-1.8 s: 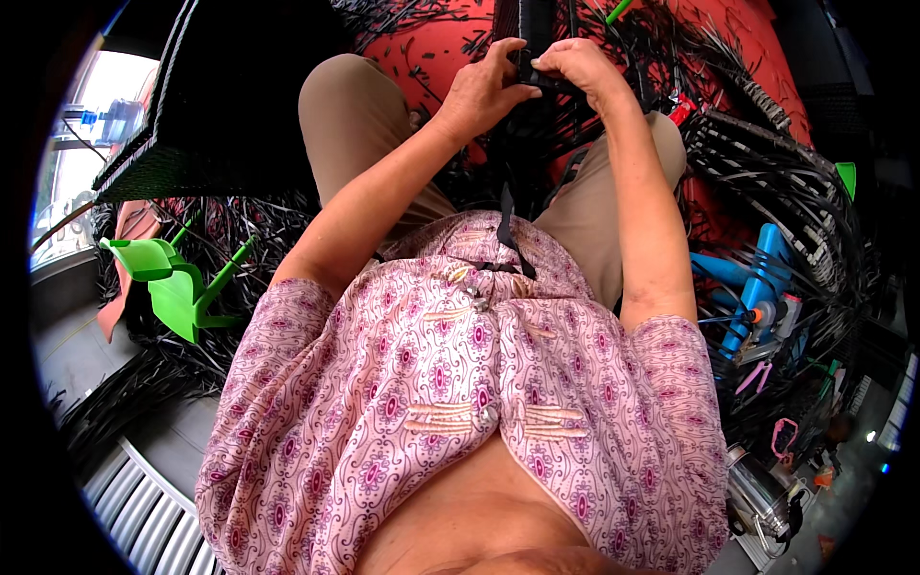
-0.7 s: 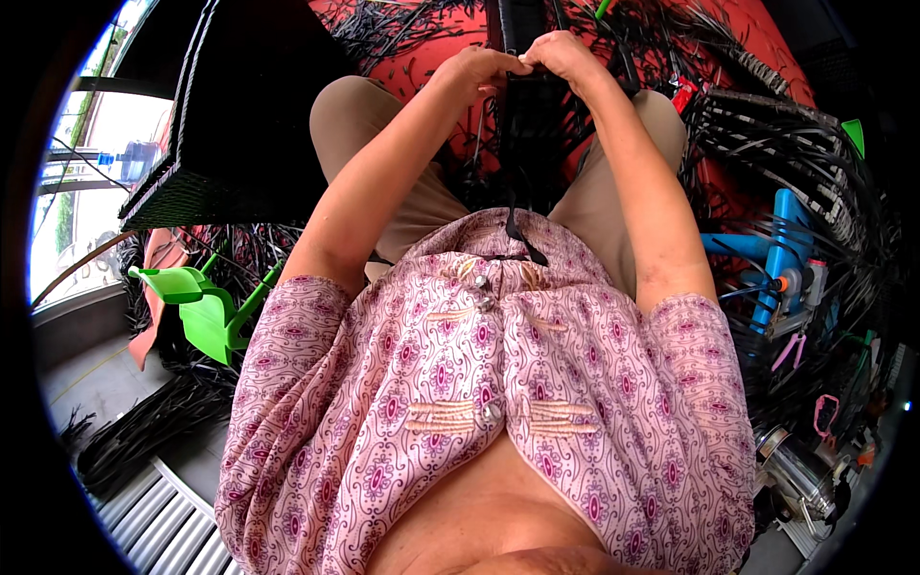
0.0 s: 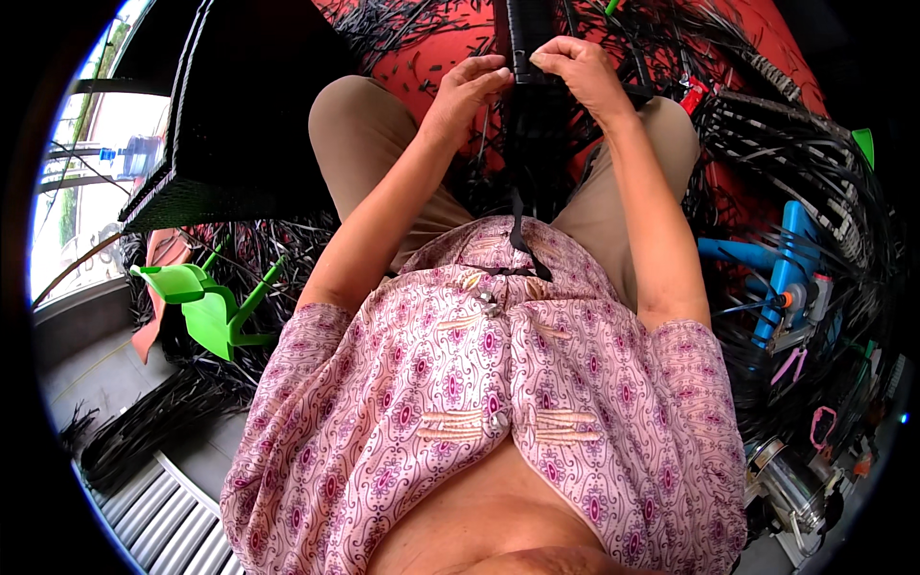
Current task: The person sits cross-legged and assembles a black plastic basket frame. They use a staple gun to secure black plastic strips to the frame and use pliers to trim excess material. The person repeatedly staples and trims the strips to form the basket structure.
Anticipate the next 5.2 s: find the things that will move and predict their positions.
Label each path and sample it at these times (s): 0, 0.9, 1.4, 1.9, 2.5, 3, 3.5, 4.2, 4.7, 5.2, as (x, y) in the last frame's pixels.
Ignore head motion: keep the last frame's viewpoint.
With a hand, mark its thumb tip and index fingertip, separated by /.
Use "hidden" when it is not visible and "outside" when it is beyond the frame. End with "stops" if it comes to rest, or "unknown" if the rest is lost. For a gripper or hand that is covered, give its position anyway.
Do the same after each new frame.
black woven basket frame: (538, 50) (545, 55) (551, 60) (554, 59) (559, 65) (563, 69) (563, 69) (571, 72) stops
black plastic strip: (523, 72) (549, 103) (547, 115) (560, 123) (575, 125) (580, 128) (580, 126) (592, 129) stops
left hand: (505, 69)/(504, 61) (543, 112)/(521, 93) (542, 119)/(528, 97) (553, 132)/(536, 99) (563, 133)/(550, 101) (571, 134)/(556, 101) (573, 133)/(555, 103) (578, 139)/(559, 101) (571, 122)/(549, 89) (577, 124)/(555, 93)
right hand: (535, 58)/(535, 62) (554, 99)/(554, 93) (548, 104)/(566, 102) (562, 109)/(579, 105) (580, 109)/(597, 104) (582, 109)/(601, 105) (582, 112)/(599, 105) (595, 112)/(613, 109) (594, 116)/(608, 116) (592, 118)/(606, 121)

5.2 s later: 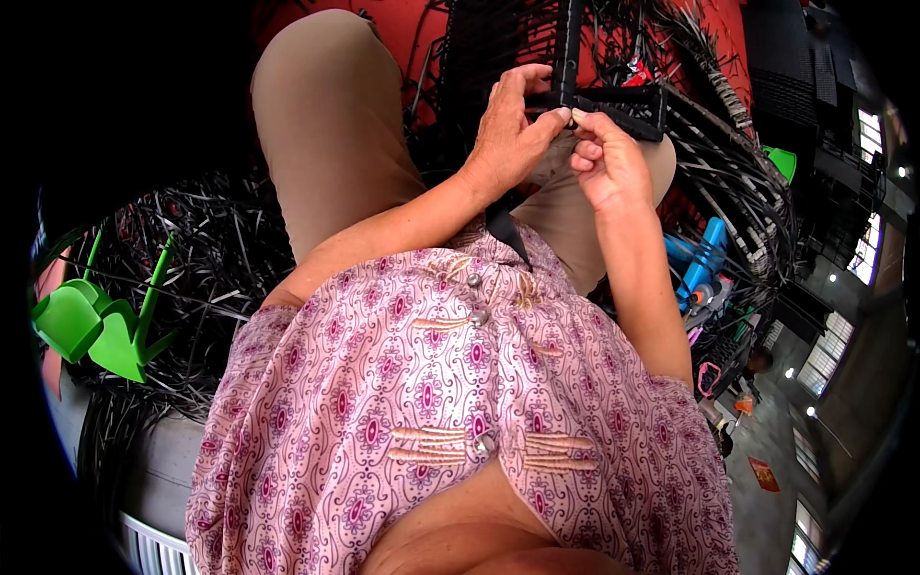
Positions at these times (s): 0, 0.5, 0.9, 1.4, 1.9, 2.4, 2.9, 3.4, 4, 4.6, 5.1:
black woven basket frame: (572, 60) (576, 62) (578, 59) (582, 63) (583, 66) (580, 68) (573, 59) (566, 55) (557, 49) (539, 40) (525, 30)
black plastic strip: (571, 121) (574, 123) (569, 120) (573, 117) (568, 113) (547, 115) (529, 104) (524, 84) (515, 79) (481, 76) (460, 70)
left hand: (559, 112)/(544, 71) (560, 114)/(551, 76) (552, 115)/(550, 81) (558, 115)/(554, 81) (559, 104)/(555, 110) (544, 110)/(543, 109) (529, 89)/(527, 99) (516, 68)/(516, 86) (512, 64)/(508, 79) (478, 71)/(469, 85) (455, 64)/(447, 77)
right hand: (578, 112)/(592, 119) (583, 113)/(600, 113) (580, 110)/(600, 107) (583, 105)/(605, 104) (579, 112)/(594, 111) (554, 108)/(561, 107) (540, 109)/(573, 72) (520, 86)/(535, 66) (512, 78)/(529, 61) (494, 79)/(509, 53) (472, 74)/(486, 48)

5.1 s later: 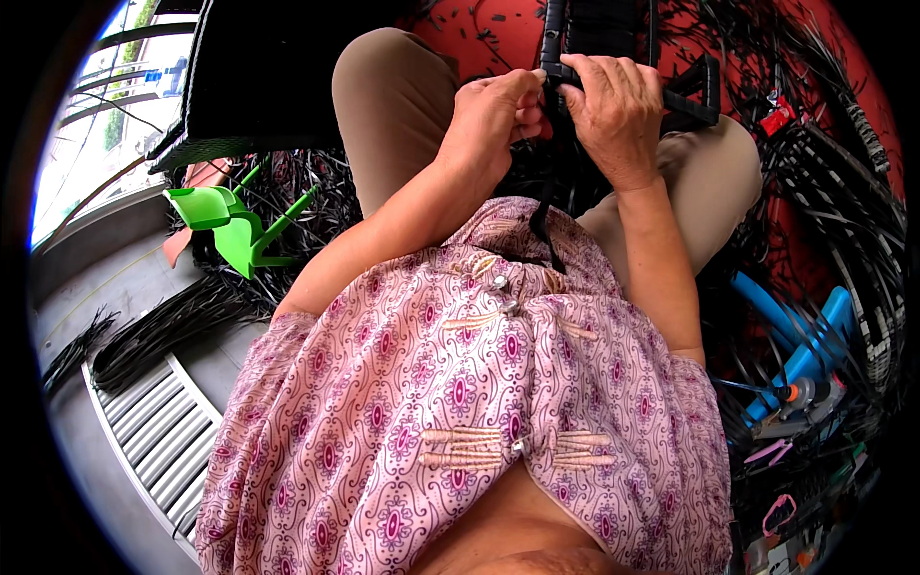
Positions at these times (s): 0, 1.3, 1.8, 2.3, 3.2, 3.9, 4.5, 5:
black woven basket frame: (607, 40) (589, 32) (585, 31) (588, 31) (602, 28) stops
black plastic strip: (548, 81) (524, 83) (522, 93) (521, 102) (538, 82) (546, 104) stops
left hand: (541, 75)/(536, 87) (520, 71)/(516, 82) (522, 74)/(507, 66) (520, 85)/(510, 67) (532, 75)/(531, 49) (535, 70)/(546, 52) (545, 74)/(529, 59) (553, 72)/(529, 52)
right hand: (565, 86)/(568, 59) (532, 74)/(536, 57) (530, 73)/(539, 58) (531, 77)/(546, 58) (552, 77)/(562, 55) (549, 76)/(561, 57) (557, 75)/(565, 58) (565, 77)/(573, 53)

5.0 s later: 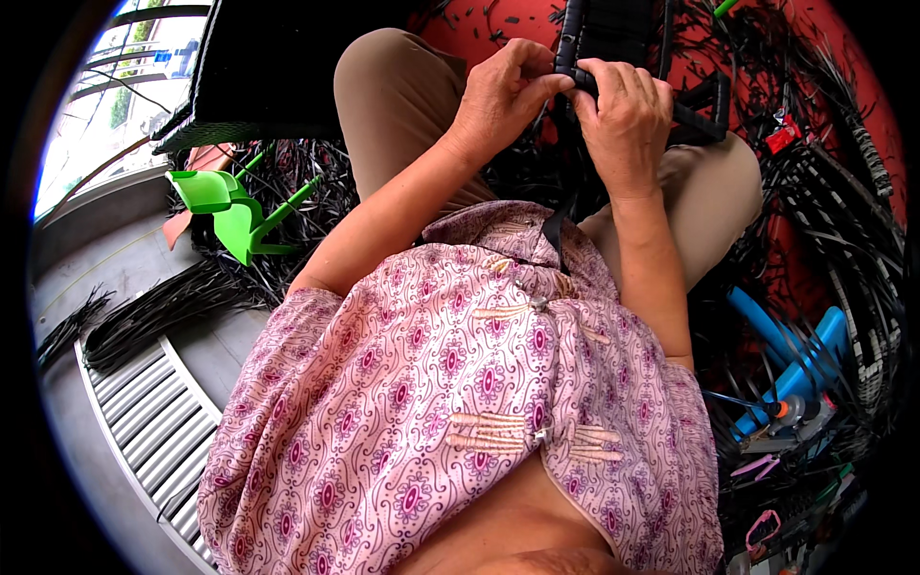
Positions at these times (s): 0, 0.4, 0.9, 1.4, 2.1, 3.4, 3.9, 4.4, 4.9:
black plastic strip: (561, 106) (567, 116) (584, 113) (575, 110) (571, 101) (570, 98) (568, 100) (570, 102) (588, 107)
left hand: (567, 82)/(545, 61) (563, 93)/(550, 75) (578, 94)/(557, 93) (566, 92)/(554, 86) (565, 89)/(550, 73) (563, 86)/(555, 74) (566, 86)/(545, 69) (564, 84)/(550, 42) (583, 89)/(575, 51)
right hand: (577, 87)/(587, 65) (582, 96)/(589, 71) (588, 106)/(594, 81) (583, 101)/(593, 76) (582, 96)/(586, 76) (566, 84)/(591, 80) (563, 84)/(593, 81) (565, 81)/(595, 81) (582, 83)/(606, 86)

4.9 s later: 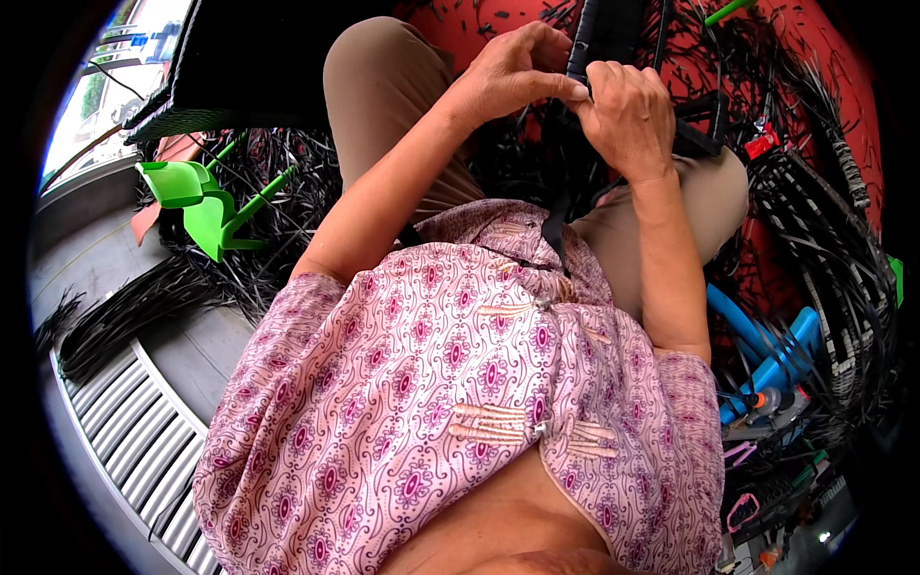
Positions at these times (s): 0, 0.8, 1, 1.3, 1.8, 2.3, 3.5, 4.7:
black woven basket frame: (624, 46) (632, 42) (638, 37) (638, 40) (636, 23) (605, 19) (602, 18) (598, 21)
black plastic strip: (578, 106) (598, 103) (601, 97) (596, 97) (556, 68) (547, 71) (553, 67) (563, 74)
left hand: (574, 89)/(568, 51) (607, 79)/(590, 46) (610, 74)/(594, 42) (598, 75)/(596, 37) (561, 63)/(553, 29) (550, 59)/(526, 46) (548, 58)/(532, 31) (556, 72)/(540, 59)
right hand: (574, 83)/(598, 88) (595, 75)/(620, 80) (606, 71)/(626, 75) (601, 74)/(623, 75) (563, 77)/(578, 68) (562, 60)/(569, 43) (572, 64)/(571, 40) (573, 69)/(580, 45)

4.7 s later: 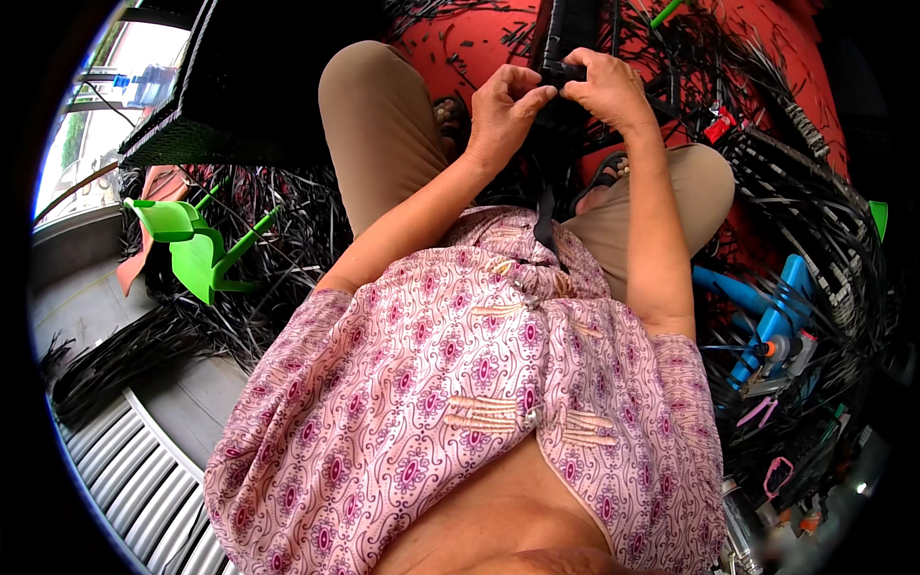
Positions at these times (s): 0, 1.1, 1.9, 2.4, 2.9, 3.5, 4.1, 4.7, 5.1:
black woven basket frame: (584, 40) (581, 40) (579, 34) (582, 43) (592, 52) (602, 48) (609, 91) (605, 94) (597, 92)
black plastic strip: (556, 92) (570, 85) (558, 78) (556, 87) (552, 97) (590, 166) (581, 149) (602, 88) (595, 56)
left hand: (551, 90)/(534, 80) (565, 83)/(544, 80) (551, 86)/(539, 83) (555, 88)/(541, 84) (536, 98)/(533, 90) (580, 15)/outside (581, 76)/(560, 59) (576, 82)/(567, 63) (576, 85)/(571, 59)
right hand: (566, 86)/(568, 64) (579, 75)/(560, 64) (563, 66)/(559, 65) (609, 39)/(600, 28) (554, 97)/(559, 91) (630, 103)/(608, 99) (601, 146)/(578, 150) (627, 80)/(601, 83) (619, 44)/(598, 49)

